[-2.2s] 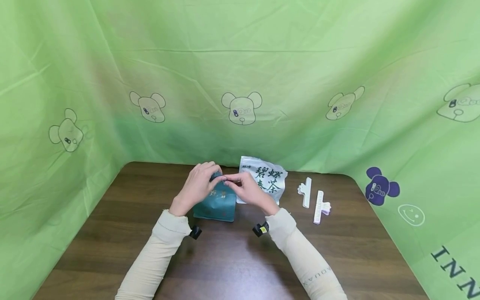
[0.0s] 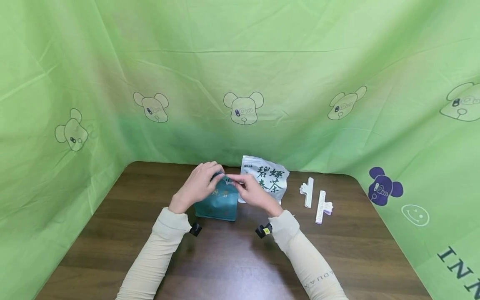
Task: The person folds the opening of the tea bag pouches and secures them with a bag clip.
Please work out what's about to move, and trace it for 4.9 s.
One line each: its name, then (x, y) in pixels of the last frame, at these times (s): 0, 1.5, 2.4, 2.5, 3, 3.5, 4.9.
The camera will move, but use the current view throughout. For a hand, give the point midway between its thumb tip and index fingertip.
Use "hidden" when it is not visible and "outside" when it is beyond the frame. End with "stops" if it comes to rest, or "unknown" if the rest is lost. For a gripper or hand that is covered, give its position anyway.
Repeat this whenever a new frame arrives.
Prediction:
white and dark bag clip: (308, 192) (308, 192) (305, 189) (305, 189) (305, 189) (308, 187) (278, 180)
right hand: (240, 180) (309, 171) (314, 194) (314, 194) (313, 194) (321, 189) (290, 177)

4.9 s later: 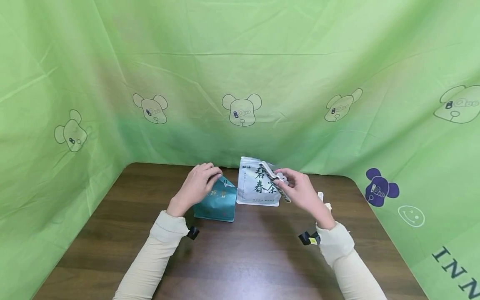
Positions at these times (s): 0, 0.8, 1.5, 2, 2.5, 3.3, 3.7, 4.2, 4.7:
white and dark bag clip: (276, 181) (246, 187) (242, 189) (238, 188) (236, 187) (231, 183) (231, 183) (230, 182) (223, 178)
left hand: (235, 177) (234, 177) (234, 177) (233, 177) (232, 175) (227, 169) (227, 170) (223, 170) (223, 167)
right hand: (288, 177) (261, 186) (256, 187) (251, 185) (249, 183) (245, 180) (244, 179) (244, 178) (237, 174)

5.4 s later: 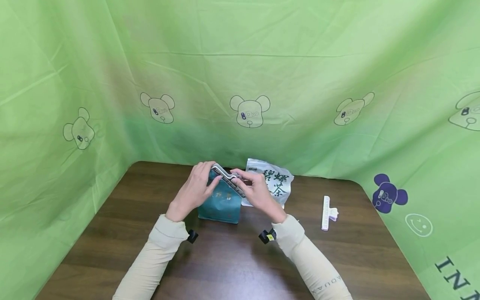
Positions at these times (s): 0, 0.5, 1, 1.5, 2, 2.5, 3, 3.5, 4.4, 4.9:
teal tea pouch: (220, 197) (220, 198) (221, 197) (219, 198) (219, 198) (218, 189) (217, 181) stops
white and dark bag clip: (229, 179) (228, 178) (228, 175) (226, 177) (224, 177) (222, 166) (222, 160) (221, 159) (222, 160) (224, 164)
left hand: (232, 171) (231, 170) (233, 171) (232, 174) (231, 174) (230, 163) (230, 157) (229, 156) (230, 156) (236, 153)
right hand: (244, 176) (243, 175) (239, 177) (236, 178) (235, 178) (234, 168) (233, 162) (232, 161) (233, 161) (246, 158)

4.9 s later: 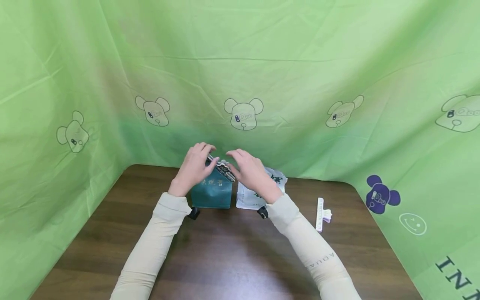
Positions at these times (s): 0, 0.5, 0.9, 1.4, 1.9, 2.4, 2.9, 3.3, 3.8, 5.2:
white tea pouch with green calligraphy: (261, 185) (259, 186) (259, 187) (259, 187) (259, 188) (262, 193) (260, 197) (255, 200) (251, 204) (252, 207)
left hand: (230, 155) (259, 162) (270, 168) (268, 169) (268, 169) (270, 172) (267, 175) (260, 179) (256, 182) (267, 187)
right hand: (240, 159) (268, 165) (279, 170) (283, 174) (284, 174) (286, 176) (284, 179) (277, 182) (273, 186) (284, 195)

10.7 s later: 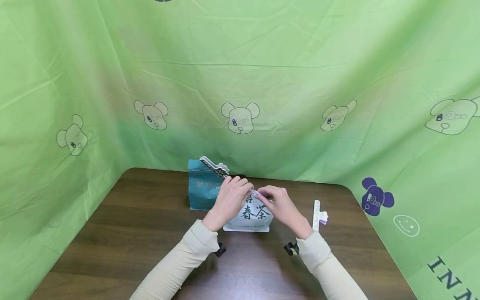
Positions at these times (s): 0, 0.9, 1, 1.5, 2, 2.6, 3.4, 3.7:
right hand: (268, 196) (271, 196) (272, 196) (273, 197) (274, 198) (277, 199) stops

